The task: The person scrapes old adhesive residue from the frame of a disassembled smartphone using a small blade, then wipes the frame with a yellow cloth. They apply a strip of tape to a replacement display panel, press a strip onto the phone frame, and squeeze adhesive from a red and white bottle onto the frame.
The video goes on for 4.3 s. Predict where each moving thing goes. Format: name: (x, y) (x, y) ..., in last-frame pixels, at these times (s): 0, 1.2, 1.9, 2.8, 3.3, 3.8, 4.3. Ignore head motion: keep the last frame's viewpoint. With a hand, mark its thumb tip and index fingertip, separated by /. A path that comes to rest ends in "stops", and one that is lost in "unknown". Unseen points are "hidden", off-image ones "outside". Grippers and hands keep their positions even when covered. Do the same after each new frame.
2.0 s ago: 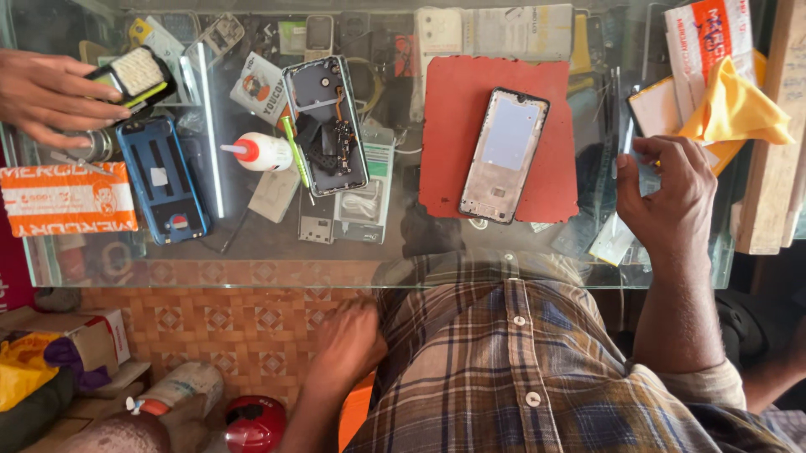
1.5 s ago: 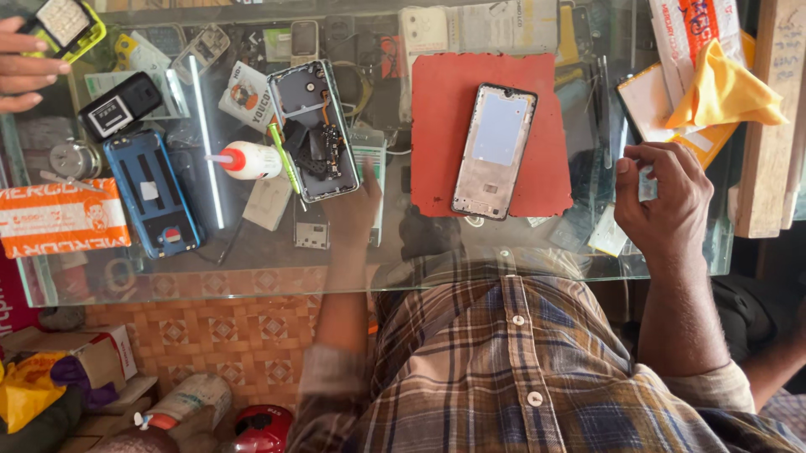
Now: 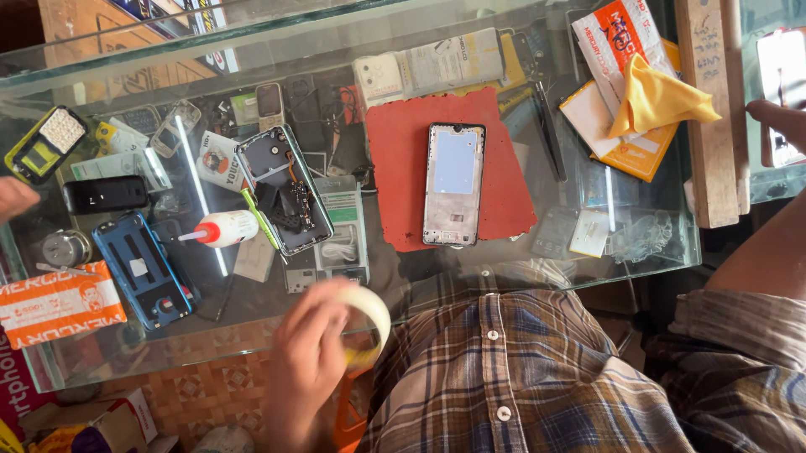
roll of cream masking tape: (356, 327) (451, 178) (390, 171) (413, 207) (459, 228) (476, 258) (480, 256)
replacement display panel with orange flex cable: (786, 94) (796, 91) (499, 141) (505, 147) stops
silver phone frame with pale blue patch: (452, 184) (456, 174) (404, 162) (414, 171) stops
left hand: (335, 315)/(342, 309) (486, 216)/(429, 157) (434, 186)/(361, 159) (397, 221)/(413, 188) (440, 244)/(409, 223) (439, 264)/(439, 247) (470, 299)/(481, 292)
right hand: (708, 90)/(719, 84) (713, 97)/(763, 70) (474, 169)/(531, 128) (480, 170)/(507, 141) (475, 244)/(479, 259) (525, 262)/(508, 263) (512, 252)/(485, 225)

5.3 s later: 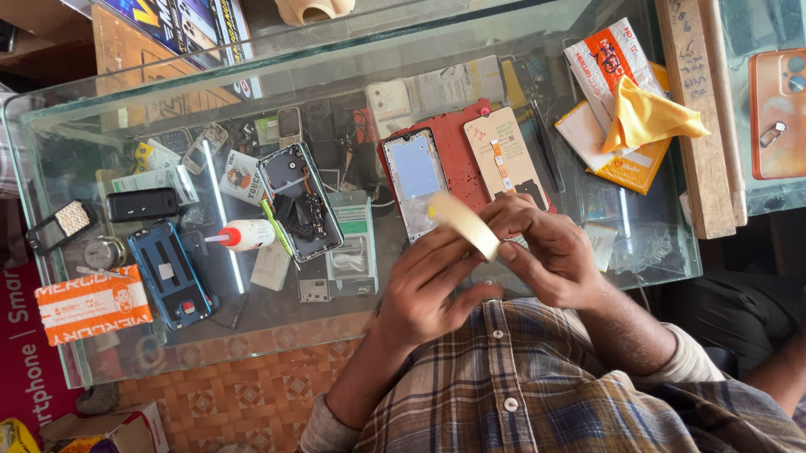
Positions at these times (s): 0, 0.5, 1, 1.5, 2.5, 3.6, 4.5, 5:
roll of cream masking tape: (462, 225) (452, 231) (443, 228) (449, 228) (455, 224) (444, 221) (461, 234) (453, 232)
left hand: (496, 290)/(480, 255) (473, 263)/(475, 249) (473, 262)/(476, 236) (477, 265)/(481, 241) (479, 261)/(480, 235) (467, 250)/(465, 220) (446, 251)/(456, 226) (446, 253)/(451, 234)
right hand: (501, 247)/(493, 244) (496, 232)/(506, 214) (485, 253)/(489, 242) (489, 255)/(495, 239) (488, 246)/(503, 225) (493, 243)/(490, 211) (491, 245)/(496, 239) (517, 254)/(522, 256)

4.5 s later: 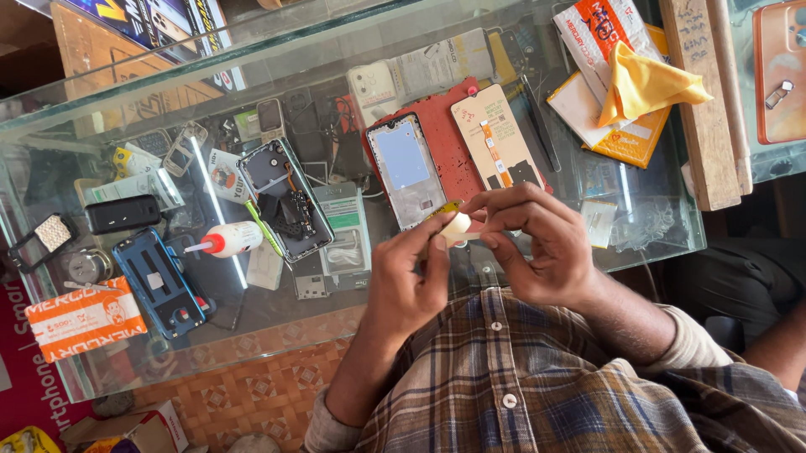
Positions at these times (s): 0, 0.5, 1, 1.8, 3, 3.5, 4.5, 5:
roll of cream masking tape: (450, 224) (441, 222) (429, 232) (556, 248) (555, 241) stops
replacement display panel with orange flex cable: (496, 142) (496, 142) (496, 142) (478, 133) (487, 256) (482, 269) (473, 252) (495, 273)
strip of cream masking tape: hidden (481, 246) (561, 116) (499, 92) (508, 160) (500, 248) (495, 244) (510, 214)
left hand: (438, 240)/(447, 213) (438, 242)/(442, 222) (457, 257)/(430, 258) (527, 267)/(541, 250) (497, 245)/(471, 177) (476, 233)/(491, 240) (476, 254)/(471, 246) (506, 279)/(449, 195)
right hand: (483, 231)/(487, 225) (509, 240)/(515, 242) (509, 194)/(580, 122) (489, 181)/(523, 95) (544, 192)/(533, 153) (537, 264)/(511, 254) (539, 242)/(522, 222) (531, 217)/(541, 215)

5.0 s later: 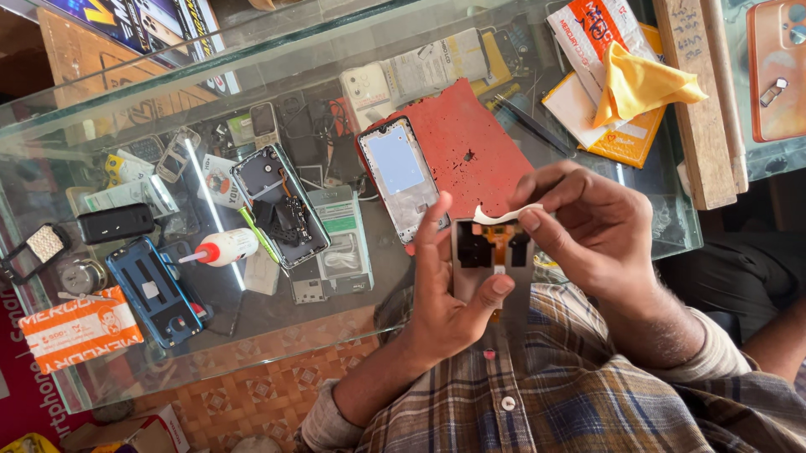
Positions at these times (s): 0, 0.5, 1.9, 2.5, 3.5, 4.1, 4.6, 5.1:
replacement display panel with orange flex cable: (492, 277) (494, 292) (489, 294) (482, 298) (481, 298) (481, 297) (483, 301) (482, 282)
strip of cream masking tape: (506, 215) (498, 237) (499, 235) (494, 240) (490, 238) (489, 239) (495, 246) (481, 218)
left hand: (503, 281)/(445, 197) (471, 249)/(468, 228) (466, 239)/(464, 228) (463, 242)/(466, 236) (453, 239)/(458, 231) (455, 240)/(458, 232) (460, 245)/(463, 239) (448, 223)/(451, 218)
right hand: (527, 219)/(537, 216) (521, 236)/(533, 238) (536, 242)/(539, 240) (534, 251)/(533, 249) (530, 251)/(531, 248) (524, 255)/(533, 246) (532, 264)/(541, 255) (518, 227)/(518, 218)

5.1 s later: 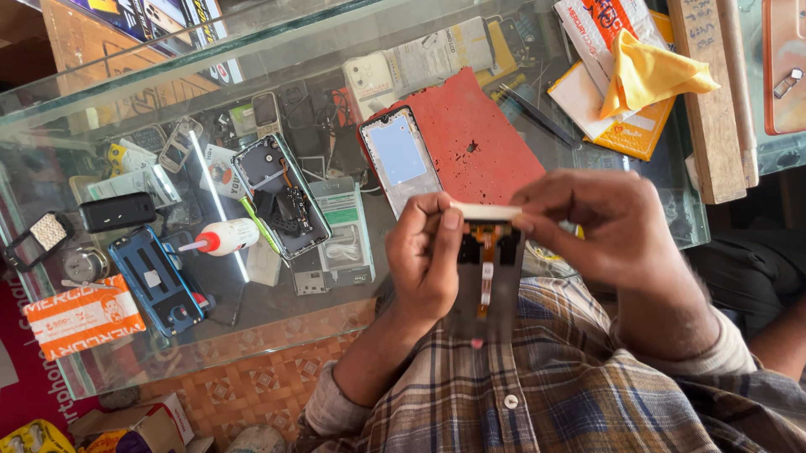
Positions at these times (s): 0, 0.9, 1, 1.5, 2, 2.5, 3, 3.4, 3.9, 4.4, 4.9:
replacement display panel with orange flex cable: (486, 277) (501, 266) (501, 266) (501, 269) (501, 269) (502, 269) (505, 267) (504, 269) (501, 269) (494, 260) (498, 248)
strip of cream masking tape: (486, 211) (493, 204) (493, 204) (490, 207) (495, 209) (503, 212) (494, 217) (494, 219) (501, 215) (481, 223) (509, 241)
left hand: (452, 216)/(455, 211) (465, 215)/(466, 208) (462, 215)/(465, 206) (457, 216)/(464, 210) (474, 219)/(473, 208) (477, 222)/(478, 215) (487, 230)/(489, 212) (491, 233)/(491, 228) (493, 220)/(494, 213) (469, 236)/(475, 222) (481, 255)/(483, 241)
right hand: (524, 221)/(523, 212) (530, 203)/(526, 195) (529, 204)/(528, 196) (529, 211)/(525, 204) (531, 210)/(527, 204) (531, 225)/(520, 193) (521, 221)/(521, 211) (524, 229)/(520, 217) (524, 233)/(511, 222) (540, 252)/(544, 210) (501, 258)/(511, 238)

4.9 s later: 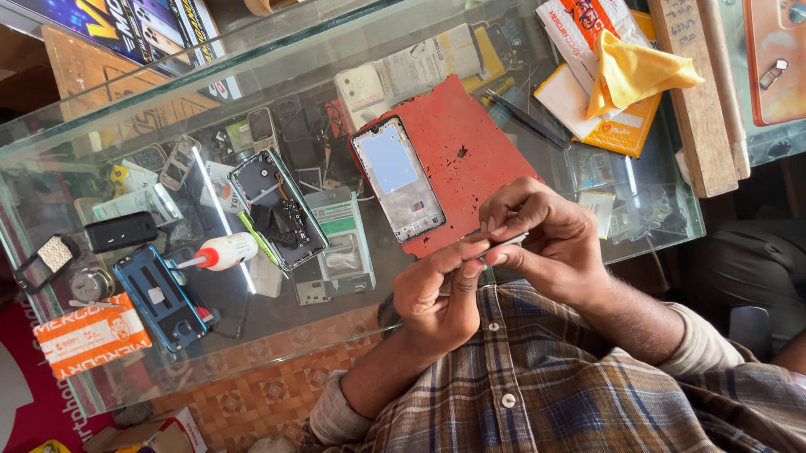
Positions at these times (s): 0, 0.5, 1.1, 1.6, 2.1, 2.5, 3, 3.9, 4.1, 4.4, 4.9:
replacement display panel with orange flex cable: (491, 252) (489, 253) (500, 254) (507, 254) (507, 259) (507, 256) (486, 264) (573, 123) (693, 49) (625, 67) (623, 68)
left hand: (475, 259)/(476, 245) (472, 260)/(473, 247) (488, 262)/(488, 249) (491, 260)/(493, 253) (508, 273)/(472, 280) (513, 276)/(478, 278) (474, 279)/(440, 279) (427, 209)/(421, 179) (395, 190)/(373, 172) (421, 183)/(355, 144) (423, 172)/(357, 123)
right hand: (494, 261)/(503, 241) (543, 232)/(503, 236) (520, 249)/(508, 239) (523, 250)/(510, 242) (499, 272)/(508, 229) (493, 282)/(497, 211) (504, 257)/(485, 240) (644, 122)/(646, 110) (669, 105)/(734, 70) (618, 113)/(657, 79) (553, 218)/(555, 201)

